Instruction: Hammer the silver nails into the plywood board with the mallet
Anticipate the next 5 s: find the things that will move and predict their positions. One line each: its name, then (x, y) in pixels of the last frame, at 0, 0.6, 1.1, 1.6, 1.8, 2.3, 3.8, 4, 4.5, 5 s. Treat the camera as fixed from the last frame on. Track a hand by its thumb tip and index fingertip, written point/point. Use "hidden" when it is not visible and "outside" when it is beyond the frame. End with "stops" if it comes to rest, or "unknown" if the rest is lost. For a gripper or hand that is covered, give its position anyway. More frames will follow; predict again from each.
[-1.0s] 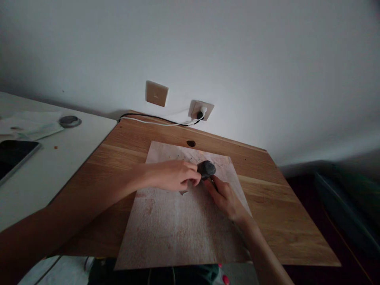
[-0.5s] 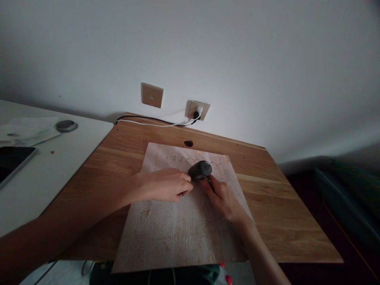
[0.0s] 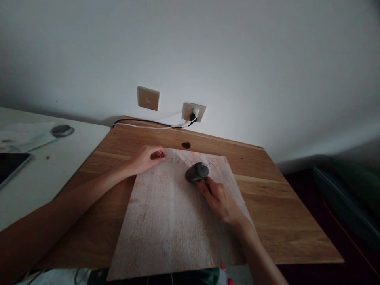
dark rubber mallet: (199, 174) (198, 173) (181, 151) (173, 152) (173, 152) (215, 186) (217, 178) stops
right hand: (199, 183)/(203, 191) (199, 182)/(203, 191) (180, 161)/(183, 167) (169, 164)/(174, 164) (170, 166)/(175, 166) (215, 190)/(216, 200) (212, 191)/(216, 191) (212, 192)/(215, 191) stops

